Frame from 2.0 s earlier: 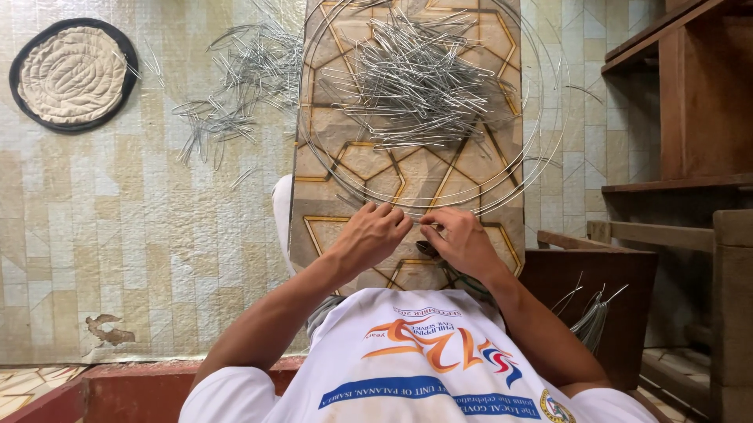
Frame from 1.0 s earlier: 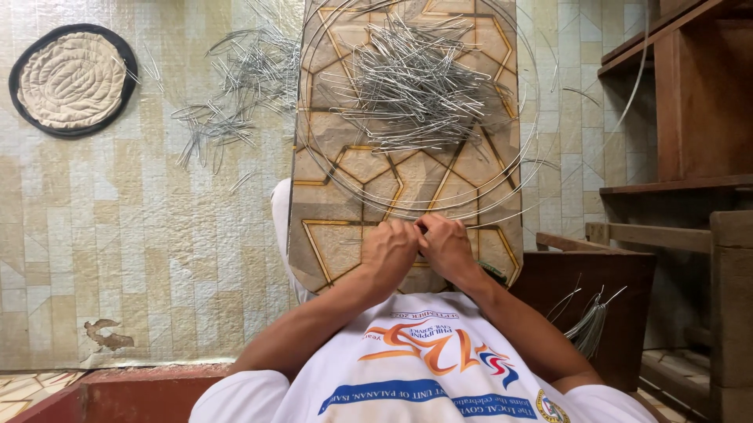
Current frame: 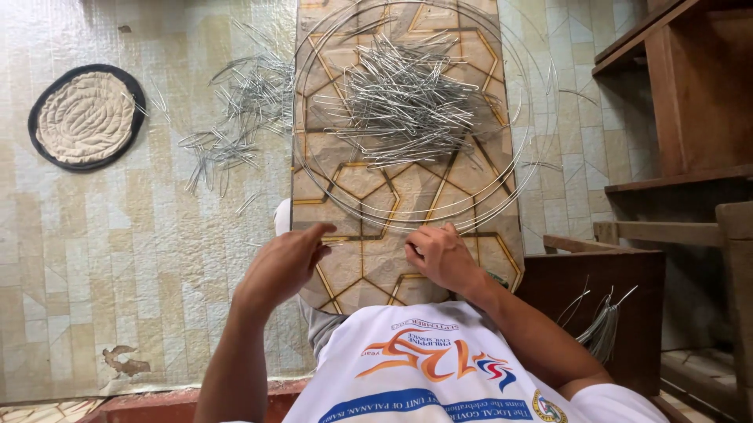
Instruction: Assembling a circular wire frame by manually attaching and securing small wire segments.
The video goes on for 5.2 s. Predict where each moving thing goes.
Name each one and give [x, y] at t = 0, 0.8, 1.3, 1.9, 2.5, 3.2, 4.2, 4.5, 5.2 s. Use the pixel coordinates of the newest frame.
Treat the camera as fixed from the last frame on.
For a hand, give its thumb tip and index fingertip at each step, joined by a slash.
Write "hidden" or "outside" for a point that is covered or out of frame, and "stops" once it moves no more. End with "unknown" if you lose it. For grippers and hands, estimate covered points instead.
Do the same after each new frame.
left hand: [325, 251]/[333, 232] [402, 243]/[403, 230] [406, 244]/[405, 224] [407, 246]/[417, 223] [405, 241]/[409, 241] [404, 245]/[408, 245] stops
right hand: [406, 247]/[411, 248] [408, 232]/[406, 232] [409, 229]/[404, 230] [412, 224]/[407, 229] [416, 203]/[411, 246] [409, 257]/[422, 253] [407, 253]/[414, 253] stops

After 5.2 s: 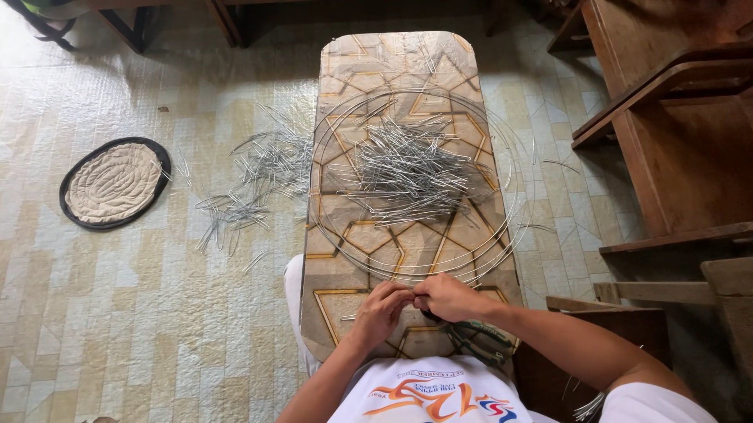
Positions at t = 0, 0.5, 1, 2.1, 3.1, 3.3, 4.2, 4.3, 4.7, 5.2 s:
right hand: [414, 302]/[419, 307] [413, 301]/[421, 309] [414, 296]/[417, 304] [411, 296]/[414, 306] [412, 300]/[415, 309] [412, 303]/[410, 299] [429, 291]/[433, 301] [427, 292]/[433, 300] [424, 295]/[429, 299] [419, 298]/[425, 304]

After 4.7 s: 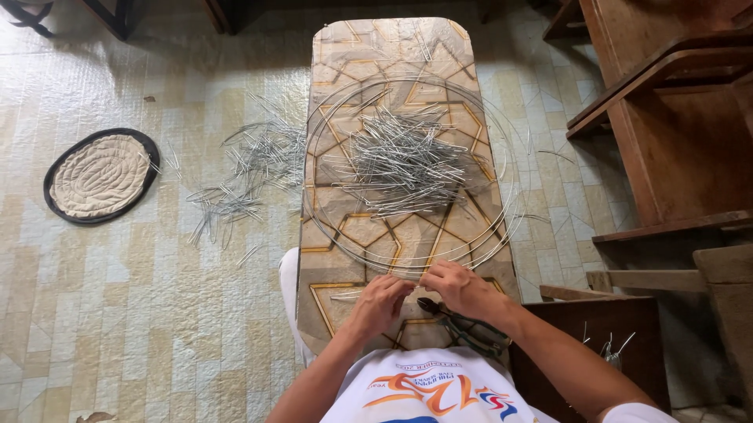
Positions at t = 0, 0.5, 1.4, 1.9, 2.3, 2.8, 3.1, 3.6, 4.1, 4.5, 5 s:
left hand: [408, 293]/[414, 292] [411, 290]/[416, 288] [411, 293]/[404, 302] [415, 297]/[411, 309] [415, 297]/[410, 308] [412, 295]/[407, 308] [407, 300]/[402, 302] [409, 299]/[408, 301] [409, 296]/[409, 297] [417, 296]/[417, 292] [414, 302]/[412, 298]

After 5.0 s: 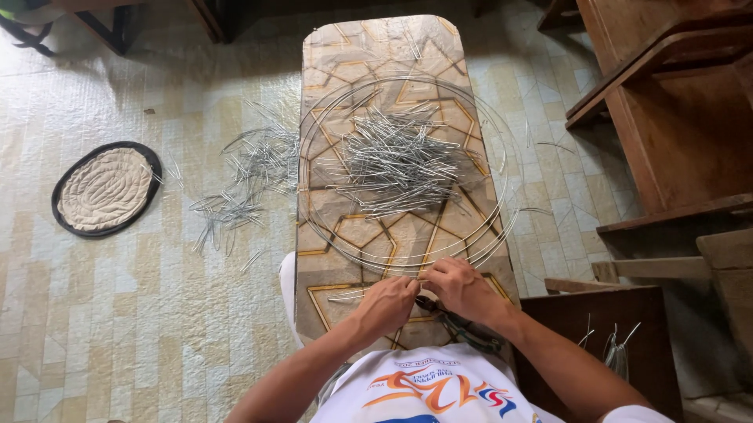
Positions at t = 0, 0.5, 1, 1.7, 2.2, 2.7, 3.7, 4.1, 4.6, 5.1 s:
left hand: [411, 300]/[409, 296] [406, 301]/[408, 297] [406, 299]/[408, 296] [404, 297]/[405, 295] [408, 302]/[407, 300] [415, 297]/[416, 288] [401, 293]/[412, 290] [404, 292]/[405, 294] [406, 273]/[405, 274] [401, 268]/[404, 265]
right hand: [421, 285]/[429, 284] [422, 292]/[429, 293] [425, 286]/[427, 290] [424, 285]/[432, 285] [425, 286]/[432, 287] [428, 284]/[431, 287] [434, 289]/[431, 294] [430, 291]/[429, 295] [436, 323]/[448, 296] [461, 314]/[466, 311]

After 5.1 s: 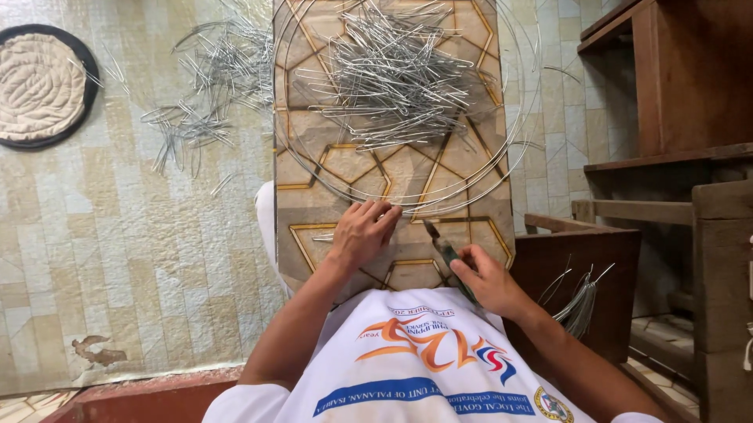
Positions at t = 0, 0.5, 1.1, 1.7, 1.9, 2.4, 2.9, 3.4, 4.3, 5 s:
green-handled cutting pliers: [455, 264] [457, 257] [452, 248] [452, 248] [452, 248] [456, 240] [457, 240] [456, 243] [457, 257] [445, 276]
left hand: [395, 215]/[399, 211] [394, 216]/[398, 214] [395, 216]/[400, 214] [393, 216]/[400, 214] [392, 216]/[400, 214] [402, 224]/[409, 221] [406, 230]/[412, 225] [440, 237]/[458, 217] [426, 243]/[450, 229] [413, 244]/[432, 236]
right hand: [454, 263]/[459, 259] [457, 249]/[458, 251] [451, 242]/[454, 243] [449, 243]/[453, 243] [450, 243]/[452, 241] [433, 264]/[450, 253] [432, 264]/[451, 256] [436, 256]/[449, 256] [449, 277]/[442, 254] [443, 255]/[449, 227]

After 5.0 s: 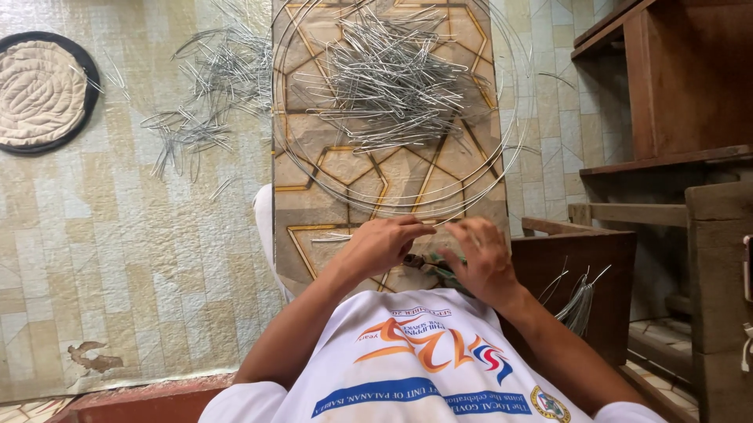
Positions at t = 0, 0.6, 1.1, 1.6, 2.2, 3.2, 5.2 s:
large coil of silver wire: [400, 101] [402, 104] [404, 104] [403, 105] [404, 103] [403, 101] [417, 103]
left hand: [411, 241]/[430, 233] [411, 239]/[413, 231] [415, 239]/[418, 231] [397, 241]/[397, 236] [418, 189]/[424, 166] [349, 201]/[349, 196] unknown
right hand: [441, 252]/[446, 225] [425, 232]/[424, 225] [427, 233]/[429, 226] [424, 230]/[425, 227] [427, 229]/[427, 223] [427, 220]/[433, 214] [428, 213]/[434, 210]

